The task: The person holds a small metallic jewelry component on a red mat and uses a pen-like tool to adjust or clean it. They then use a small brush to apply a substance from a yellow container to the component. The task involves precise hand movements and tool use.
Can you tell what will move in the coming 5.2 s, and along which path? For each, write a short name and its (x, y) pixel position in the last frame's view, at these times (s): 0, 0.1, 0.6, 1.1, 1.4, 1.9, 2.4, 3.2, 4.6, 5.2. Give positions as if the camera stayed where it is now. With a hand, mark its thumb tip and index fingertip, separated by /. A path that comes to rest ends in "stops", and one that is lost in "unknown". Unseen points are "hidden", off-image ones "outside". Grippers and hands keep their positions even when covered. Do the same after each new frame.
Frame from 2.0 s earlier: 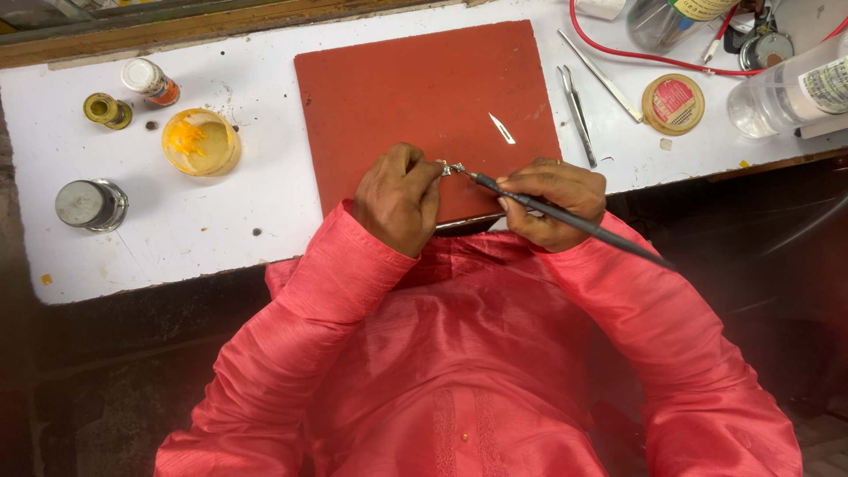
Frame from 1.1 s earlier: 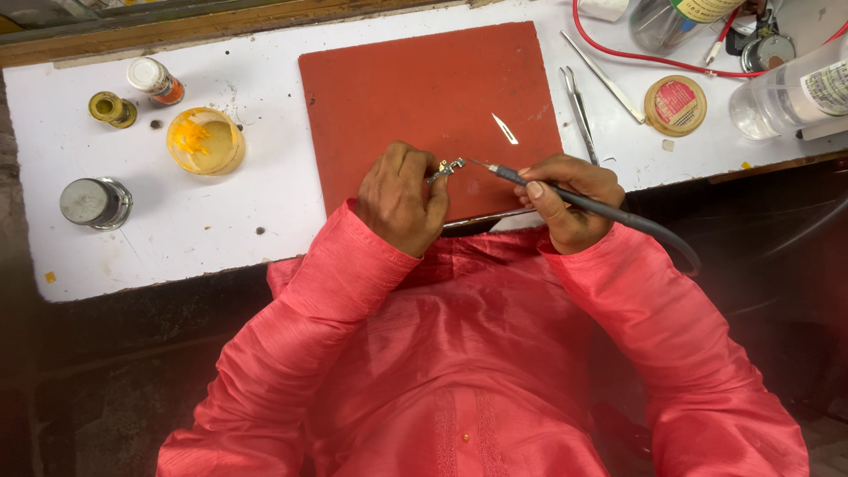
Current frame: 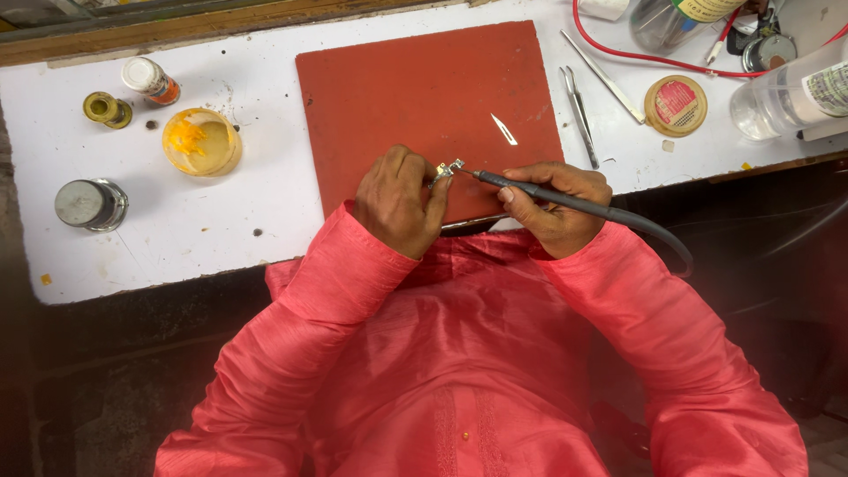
black corded pen tool: (525, 187) (523, 187) (525, 187) (549, 80) (523, 67) (526, 103) stops
small scalpel blade: (505, 130) (505, 130) (505, 130) (505, 130) (505, 130) (505, 130) (501, 124) (514, 138) hidden (419, 156)
round yellow container: (203, 142) (203, 142) (203, 142) (203, 142) (203, 142) (203, 142) (203, 142) (206, 139) (363, 142) (364, 141)
left hand: (443, 178)/(428, 180) (443, 179)/(427, 181) (443, 177)/(427, 180) (441, 172)/(429, 171) (439, 172)/(430, 173) (438, 170)/(430, 172) (430, 161)/(410, 145) (261, 137)/(120, 94) (350, 164)/(347, 112) (356, 165)/(348, 111)
right hand: (503, 190)/(509, 175) (501, 191)/(507, 176) (509, 189)/(513, 174) (574, 53)/(551, 58) (543, 28)/(495, 70) (538, 150)/(538, 148) (504, 132)/(506, 124) (520, 137)/(518, 137) (422, 151)/(415, 148) (437, 152)/(434, 146)

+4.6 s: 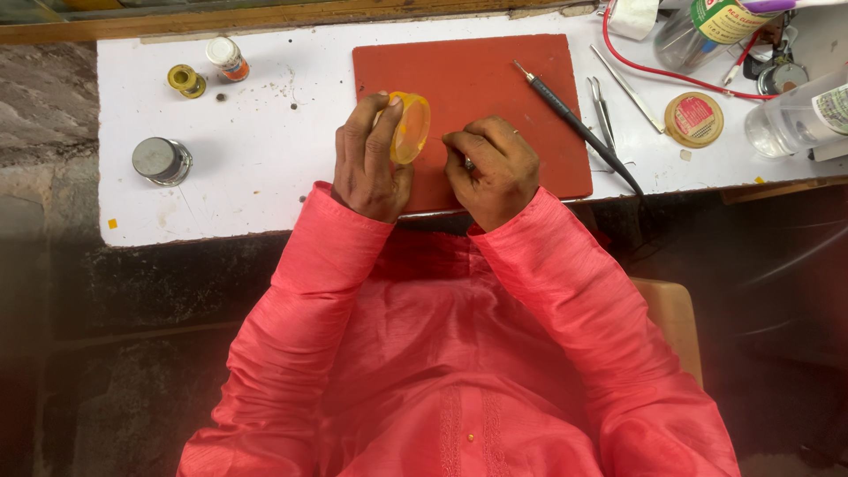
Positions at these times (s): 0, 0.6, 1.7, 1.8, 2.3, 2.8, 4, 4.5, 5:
small scalpel blade: hidden (454, 143) (496, 162) stops
round yellow container: (404, 127) (406, 127) (277, 107) stops
left hand: (388, 150)/(396, 96) (393, 152)/(396, 95) (312, 116)/(254, 68) (397, 158)/(392, 130) (470, 175)/(463, 165) stops
right hand: (456, 143)/(450, 137) (469, 146)/(466, 139) (505, 172)/(506, 164) (504, 172)/(504, 163) (511, 176)/(511, 166) (509, 177)/(509, 168) (505, 177)/(503, 169) stops

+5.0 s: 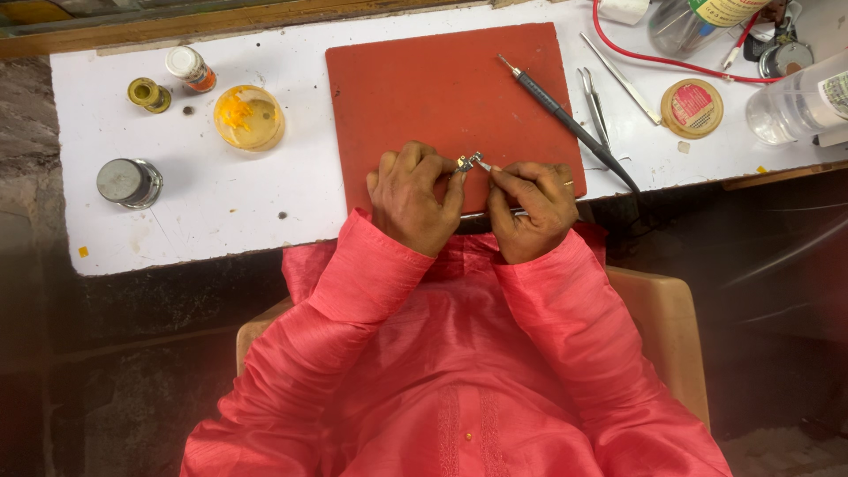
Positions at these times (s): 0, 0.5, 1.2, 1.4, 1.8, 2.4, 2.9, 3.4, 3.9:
small scalpel blade: (485, 166) (484, 166) (485, 165) (483, 165) (485, 166) (526, 143) (540, 42) (546, 35) (548, 39)
left hand: (459, 175)/(451, 172) (459, 175)/(451, 173) (460, 175)/(452, 171) (460, 175)/(452, 172) (460, 174)/(451, 173) (455, 173)/(449, 163) (450, 171)/(447, 160) (448, 170)/(446, 159) (442, 163)/(434, 137)
right hand: (496, 178)/(492, 171) (494, 179)/(490, 170) (495, 175)/(492, 167) (495, 177)/(491, 169) (493, 176)/(491, 170) (540, 153)/(546, 146) (535, 39)/(543, 25) (538, 28)/(540, 18) outside/(601, 13)

